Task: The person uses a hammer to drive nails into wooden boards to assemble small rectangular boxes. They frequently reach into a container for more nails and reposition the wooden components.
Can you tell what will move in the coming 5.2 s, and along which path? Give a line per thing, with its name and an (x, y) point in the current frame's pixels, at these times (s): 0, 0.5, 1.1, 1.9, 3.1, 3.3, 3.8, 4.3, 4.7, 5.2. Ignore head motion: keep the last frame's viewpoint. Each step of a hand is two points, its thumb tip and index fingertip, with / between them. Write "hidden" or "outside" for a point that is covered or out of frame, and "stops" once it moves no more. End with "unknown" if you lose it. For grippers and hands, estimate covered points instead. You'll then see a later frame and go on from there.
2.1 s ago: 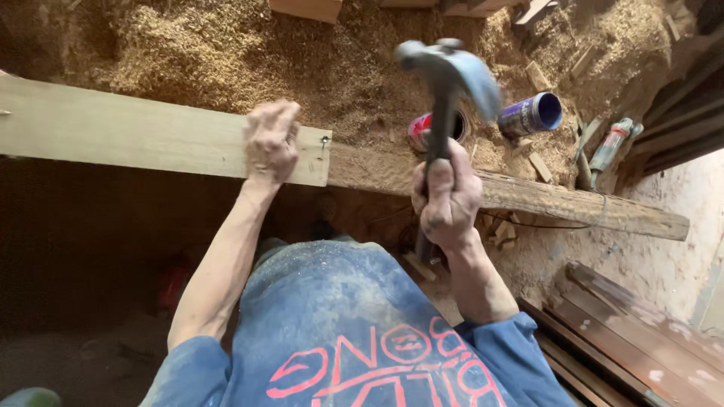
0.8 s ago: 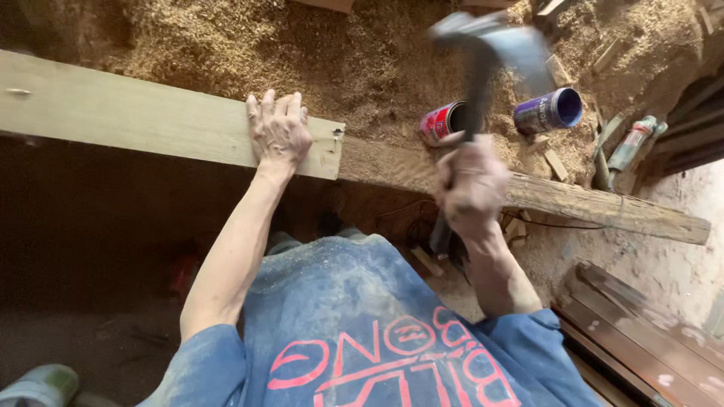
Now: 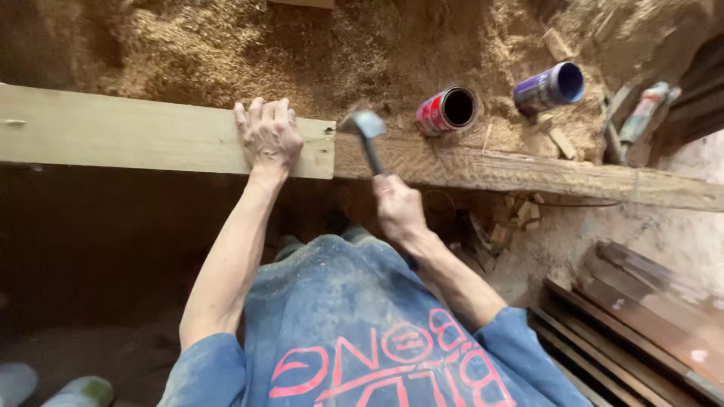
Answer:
claw hammer: (378, 172) (370, 192) (364, 202) (370, 212) (378, 184) stops
long pale wooden box: (164, 133) (197, 132) (286, 123) (199, 144) (293, 175) (294, 187) (196, 182) (191, 200) (207, 196) (283, 165)
left hand: (292, 111)/(283, 99) (307, 109)/(287, 121) (312, 110)/(290, 138) (309, 107)/(290, 136) (307, 169)/(297, 169) (294, 173)/(282, 174) (214, 187)/(168, 206) (206, 202)/(200, 204) (222, 189)/(197, 206) (219, 221)/(213, 229)
right hand: (379, 180)/(381, 191) (382, 191)/(371, 201) (392, 186)/(373, 190) (380, 199)/(366, 207) (507, 120)/(501, 124) (550, 111)/(544, 115) (522, 112)/(519, 117) (535, 128)/(532, 132) (545, 125)/(542, 127) (581, 123)/(580, 125)

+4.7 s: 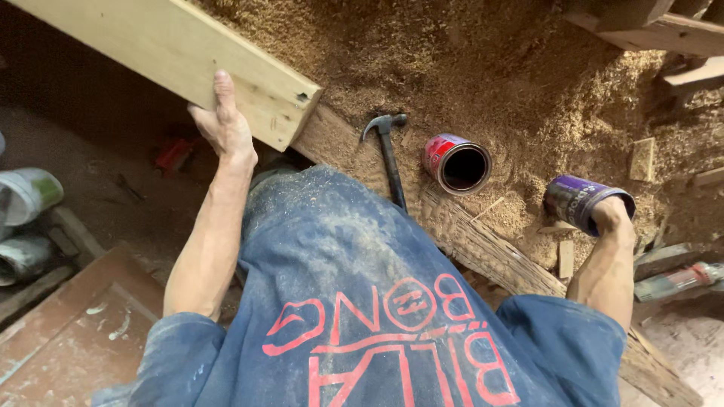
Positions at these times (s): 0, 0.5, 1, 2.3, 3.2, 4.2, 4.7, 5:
claw hammer: (390, 163) (390, 163) (390, 163) (406, 197) (388, 224) (431, 260) (458, 281) (471, 322)
long pale wooden box: (170, 54) (271, 72) (271, 72) (271, 64) (269, 72) (234, 40) (238, 38) (250, 52)
long steel nail: hidden hidden (548, 206) (383, 140) (378, 147) (372, 152) stops
left hand: (222, 76)/(202, 84) (209, 107)/(202, 112) (387, 165)/(389, 150) (370, 133)/(367, 128) (365, 137)/(363, 139) (363, 82)/(327, 93) (365, 74)/(336, 81) (372, 84)/(330, 85)
right hand: (600, 209)/(595, 209) (638, 227)/(636, 229) (557, 194)/(545, 198) (415, 192)/(416, 186) (410, 220)/(417, 207) (451, 250)/(458, 243) (469, 283)/(458, 286) (496, 331)/(496, 322)

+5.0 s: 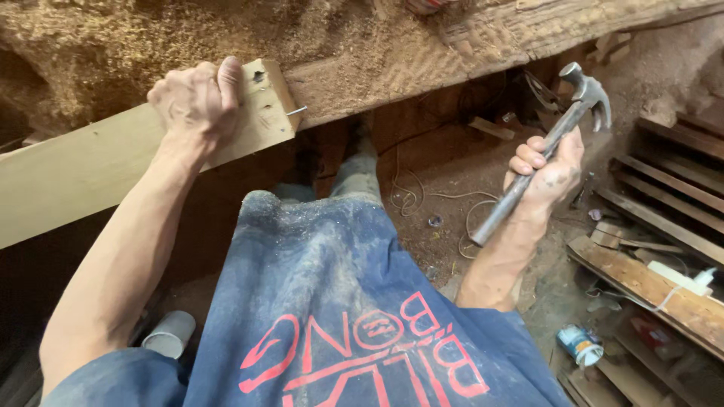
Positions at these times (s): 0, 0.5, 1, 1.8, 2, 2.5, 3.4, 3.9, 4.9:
claw hammer: (546, 149) (401, 175) (468, 151) (413, 161) (454, 159) (344, 187) (365, 60) (362, 15) (368, 14)
long pale wooden box: (130, 156) (129, 172) (116, 166) (108, 160) (105, 156) (106, 153) (91, 180) (137, 124) (164, 174)
left hand: (234, 60)/(217, 98) (235, 75)/(228, 102) (232, 61)/(229, 96) (226, 52)/(224, 100) (219, 44)/(220, 94) (220, 43)/(224, 84) (167, 66)/(160, 69) (131, 112)/(155, 137) (200, 118)/(181, 138)
right hand: (581, 135)/(575, 125) (400, 158)/(405, 143) (459, 140)/(466, 130) (396, 154)/(406, 138) (434, 148)/(443, 141) (339, 168)/(339, 149) (357, 60)/(349, 23) (353, 51)/(349, 25) (378, 77)/(378, 64)

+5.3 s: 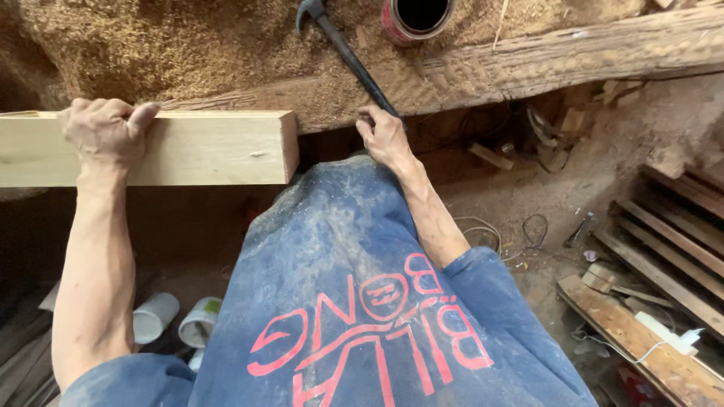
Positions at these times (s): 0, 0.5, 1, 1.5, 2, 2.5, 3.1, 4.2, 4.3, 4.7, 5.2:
claw hammer: (351, 59) (351, 59) (322, 77) (366, 153) (359, 179) (347, 182) (385, 79) (374, 81) stops
long pale wooden box: (124, 147) (100, 147) (88, 157) (116, 134) (132, 126) (136, 129) (112, 136) (106, 137) stops
left hand: (147, 116)/(128, 127) (220, 136)/(188, 116) (233, 132)/(203, 117) (231, 86)/(213, 94) (234, 66)/(215, 101) (237, 77)/(225, 90) (141, 99)/(94, 120) (177, 175)/(192, 159) (198, 173)/(213, 163) (246, 162)/(250, 162) (255, 159)/(270, 158)
right hand: (359, 120)/(361, 107) (338, 120)/(337, 107) (333, 92)/(331, 43) (370, 147)/(361, 138) (360, 172)/(351, 162) (344, 170)/(336, 152) (386, 90)/(388, 71) (416, 27)/(421, 17) (418, 36)/(423, 27) (419, 33)/(423, 33) (436, 10)/(441, 12)

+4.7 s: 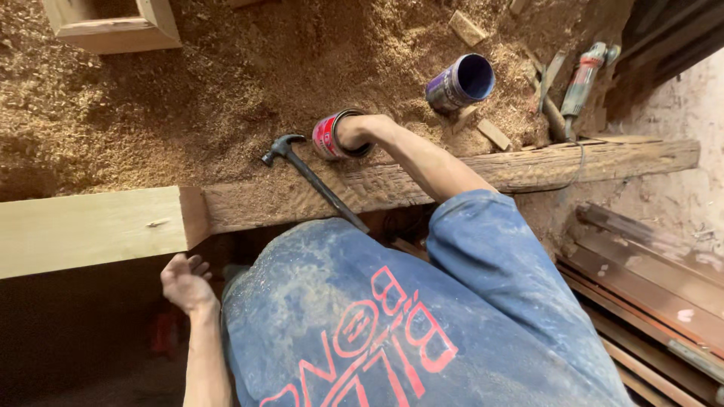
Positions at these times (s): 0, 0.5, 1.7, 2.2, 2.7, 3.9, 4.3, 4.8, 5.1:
claw hammer: (316, 181) (316, 181) (316, 181) (304, 171) (266, 210) (198, 267) (211, 255) (223, 255) (220, 246)
long pale wooden box: (79, 230) (79, 230) (79, 230) (79, 230) (79, 230) (79, 230) outside outside outside
small steel nail: hidden hidden (252, 219) (125, 246) (135, 227) (129, 239) (138, 238) stops
left hand: (178, 255)/(182, 256) (187, 252)/(203, 250) (257, 219)/(259, 212) (141, 237)/(140, 236) (154, 215)/(147, 212) (152, 223)/(147, 223) (198, 218)/(137, 153) (197, 208)/(159, 159) (189, 199)/(156, 155)
right hand: (343, 148)/(345, 147) (354, 134)/(357, 135) (266, 219)/(275, 221) (297, 179)/(301, 157) (255, 210)/(258, 207) (190, 274)/(188, 247) (205, 261)/(204, 240) (222, 272)/(214, 250) (213, 250)/(214, 229)

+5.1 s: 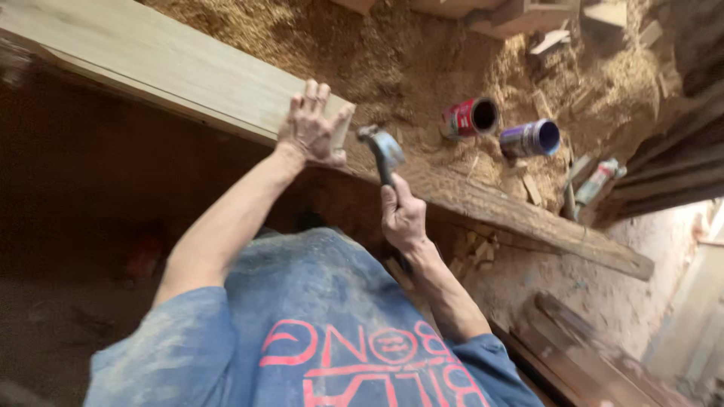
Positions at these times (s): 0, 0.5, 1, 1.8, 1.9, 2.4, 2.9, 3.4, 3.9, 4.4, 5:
claw hammer: (388, 187) (441, 213) (410, 212) (479, 251) (361, 201) (365, 199) (393, 198) (399, 173) (383, 191) (466, 230) (380, 199)
long pale wooden box: (181, 74) (191, 85) (190, 81) (197, 69) (199, 70) (189, 61) (195, 72) (196, 64) (198, 69) (202, 96) (222, 91)
left hand: (340, 145)/(347, 99) (289, 130)/(323, 101) (288, 132)/(325, 99) (289, 131)/(329, 95) (292, 134)/(331, 96) (295, 130)/(331, 98) (300, 134)/(329, 96) (292, 140)/(330, 97) (291, 138)/(326, 97) (280, 141)/(317, 102) (291, 143)/(334, 111)
right hand: (386, 186)/(390, 171) (446, 220)/(423, 200) (387, 204)/(380, 200) (420, 222)/(411, 225) (357, 194)/(353, 202) (367, 196)/(364, 197) (392, 201)/(383, 201) (392, 189)/(385, 194) (383, 197)/(372, 205) (480, 229)/(471, 213) (376, 193)/(371, 197)

